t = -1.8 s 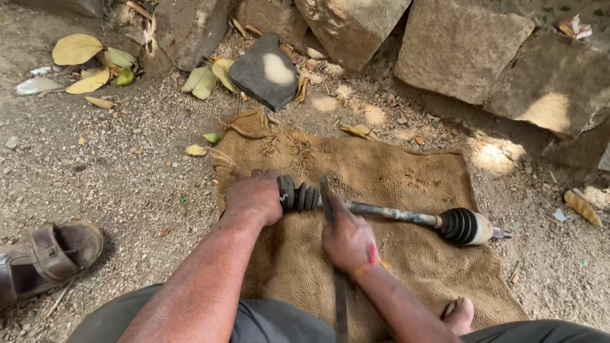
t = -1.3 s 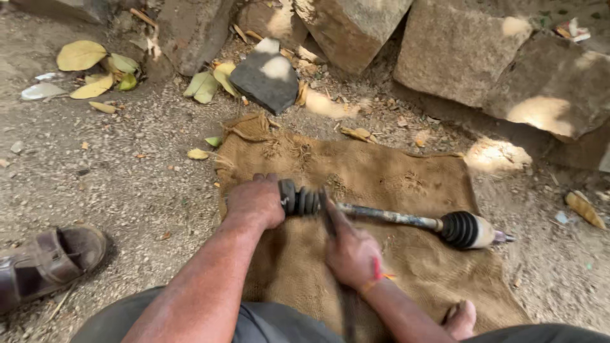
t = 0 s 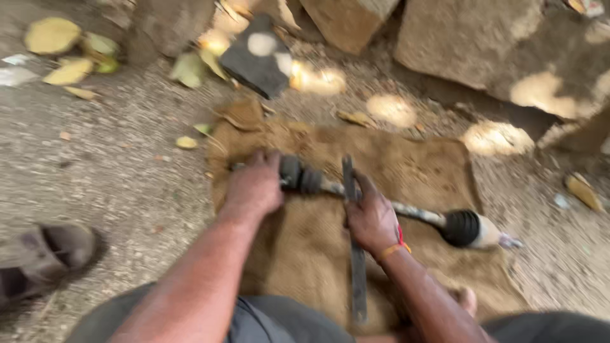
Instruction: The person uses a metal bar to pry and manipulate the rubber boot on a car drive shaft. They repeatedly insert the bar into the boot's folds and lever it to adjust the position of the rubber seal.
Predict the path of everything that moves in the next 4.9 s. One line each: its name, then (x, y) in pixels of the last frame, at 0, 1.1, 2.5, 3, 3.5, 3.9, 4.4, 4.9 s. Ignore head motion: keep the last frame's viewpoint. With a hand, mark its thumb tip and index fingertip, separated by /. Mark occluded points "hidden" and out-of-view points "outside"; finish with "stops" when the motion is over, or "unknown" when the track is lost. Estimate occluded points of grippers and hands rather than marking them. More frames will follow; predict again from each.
flat metal bar: (355, 238) (339, 256) (342, 236) (336, 238) (337, 240) (356, 242) (357, 246) (348, 248)
left hand: (272, 197)/(274, 158) (281, 200)/(274, 167) (289, 197)/(276, 175) (287, 196)/(278, 173) (287, 198)/(276, 172) (283, 196)/(274, 178) (283, 196)/(276, 181) (287, 191)/(277, 171)
right hand: (351, 205)/(358, 175) (334, 222)/(338, 188) (337, 198)/(340, 165) (331, 202)/(332, 167) (337, 204)/(339, 169) (357, 207)/(368, 179) (360, 215)/(372, 190) (350, 212)/(357, 203)

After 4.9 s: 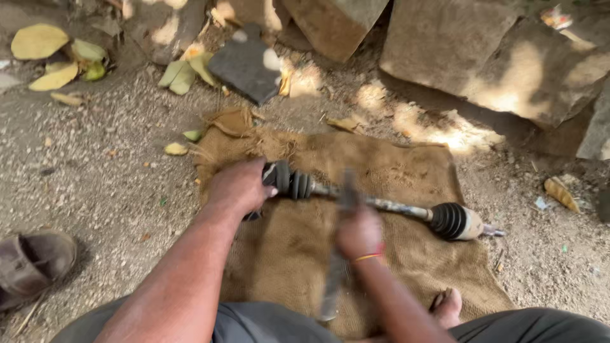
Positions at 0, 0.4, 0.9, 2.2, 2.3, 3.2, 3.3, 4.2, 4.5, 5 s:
flat metal bar: (339, 246) (371, 236) (370, 237) (313, 235) (334, 238) (452, 181) (470, 221) (425, 205) (442, 201) (435, 202)
left hand: (278, 190)/(269, 169) (272, 193)/(261, 176) (275, 191)/(256, 154) (278, 180)/(257, 170) (278, 177)/(257, 166) (278, 178)/(263, 171) (276, 179)/(260, 179) (275, 202)/(263, 172) stops
right hand: (342, 211)/(349, 202) (380, 208)/(396, 199) (375, 209)/(392, 193) (321, 205)/(333, 172) (342, 214)/(342, 173) (401, 169)/(396, 159) (389, 197)/(381, 185) (363, 206)/(355, 203) (377, 207)/(368, 202) (361, 208)/(358, 201)

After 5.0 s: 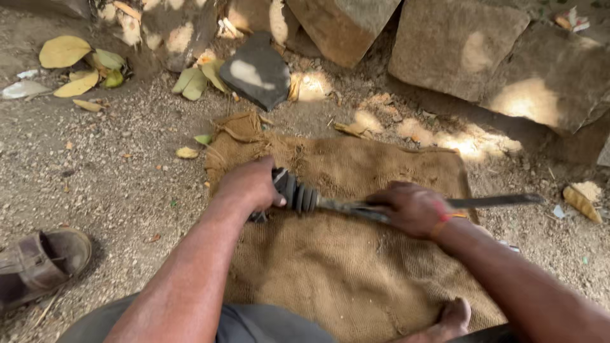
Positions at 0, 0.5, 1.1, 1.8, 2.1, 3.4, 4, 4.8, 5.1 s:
car drive shaft with black rubber boots: (372, 213) (374, 215) (375, 203) (383, 200) (374, 205) (374, 213) (373, 213) (376, 208) (376, 205)
flat metal bar: (444, 204) (414, 235) (384, 281) (389, 255) (364, 262) (353, 276) (335, 264) (320, 272) (329, 265)
left hand: (280, 203)/(272, 171) (282, 200)/(274, 181) (290, 181)/(275, 169) (287, 181)/(278, 174) (286, 184)/(274, 180) (287, 204)/(272, 168) (284, 209)/(273, 167) (291, 192)/(274, 183) (291, 189)/(274, 180)
right hand: (369, 210)/(366, 203) (347, 215)/(340, 198) (335, 230)/(326, 212) (339, 210)/(335, 195) (327, 222)/(325, 197) (341, 243)/(343, 217) (325, 227)/(329, 203) (318, 213)/(324, 196) (325, 215)/(325, 199)

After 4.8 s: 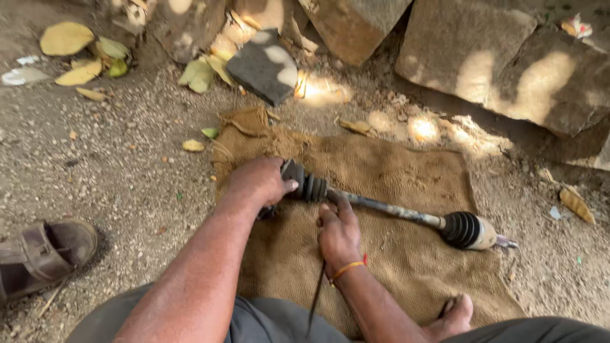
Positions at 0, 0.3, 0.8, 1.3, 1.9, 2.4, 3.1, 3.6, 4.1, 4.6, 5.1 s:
flat metal bar: (322, 267) (330, 260) (333, 244) (330, 258) (334, 258) (332, 263) (338, 262) (339, 253) (336, 260) (338, 261) (352, 252)
left hand: (298, 186)/(281, 175) (298, 183)/(280, 173) (300, 181)/(281, 168) (299, 180)/(282, 167) (297, 193)/(285, 167) (297, 195)/(280, 159) (296, 204)/(282, 163) (296, 204)/(283, 164) (300, 186)/(283, 174) (300, 175)/(272, 157) (297, 178)/(271, 164)
right hand: (323, 208)/(329, 191) (330, 210)/(330, 195) (333, 201)/(331, 190) (331, 212)/(327, 198) (333, 212)/(331, 200) (328, 212)/(325, 202) (334, 216)/(330, 204) (334, 201)/(331, 201) (333, 212)/(329, 205) (332, 214)/(333, 207) (341, 210)/(334, 209)

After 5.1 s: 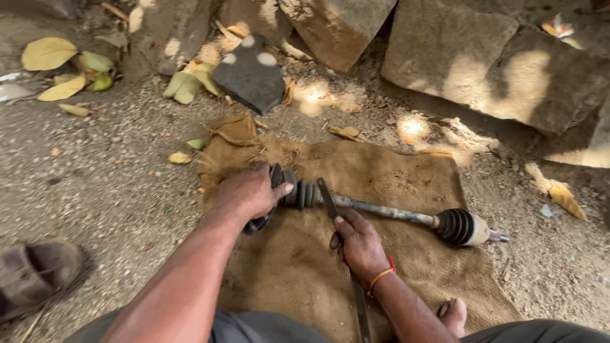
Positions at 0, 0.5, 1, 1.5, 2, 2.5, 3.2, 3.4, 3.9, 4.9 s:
car drive shaft with black rubber boots: (372, 209) (379, 203) (380, 207) (382, 206) (382, 205) (380, 202) (382, 208) (381, 203) stops
flat metal bar: (351, 259) (354, 259) (339, 262) (349, 260) (339, 261) (338, 259) (313, 257) (314, 250) (335, 253) (337, 241)
left hand: (292, 186)/(268, 173) (288, 172)/(266, 172) (292, 181)/(269, 173) (292, 180)/(270, 165) (292, 180)/(274, 171) (295, 170)/(270, 159) (293, 173)/(267, 160) (293, 176)/(271, 172) stops
right hand: (338, 217)/(331, 216) (344, 220)/(349, 183) (336, 219)/(333, 186) (339, 219)/(338, 189) (335, 220)/(338, 186) (336, 217)/(340, 186) (323, 211)/(341, 185) (321, 214)/(339, 185) (329, 210)/(335, 182) (334, 207)/(336, 175)

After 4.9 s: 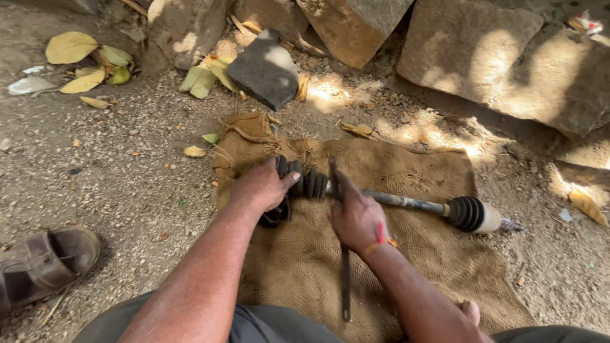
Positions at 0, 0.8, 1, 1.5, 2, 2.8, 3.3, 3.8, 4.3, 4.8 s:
car drive shaft with black rubber boots: (385, 198) (386, 211) (383, 211) (382, 210) (385, 210) (385, 206) (386, 206) (390, 205) (385, 208) (385, 218)
flat metal bar: (342, 240) (337, 263) (363, 263) (362, 257) (363, 258) (342, 258) (344, 259) (347, 256) (363, 261) (364, 265)
left hand: (300, 175)/(276, 167) (301, 201)/(281, 170) (299, 202)/(280, 171) (299, 205)/(289, 189) (301, 205)/(288, 189) (300, 194)/(287, 187) (300, 192)/(284, 184) (300, 191)/(286, 184) (299, 198)/(282, 176) (293, 217)/(277, 180)
right hand: (339, 206)/(341, 174) (333, 221)/(337, 186) (348, 216)/(346, 192) (356, 217)/(353, 191) (353, 215)/(350, 188) (335, 218)/(336, 185) (336, 217)/(336, 182) (336, 212)/(336, 181) (342, 215)/(342, 183) (339, 222)/(335, 197)

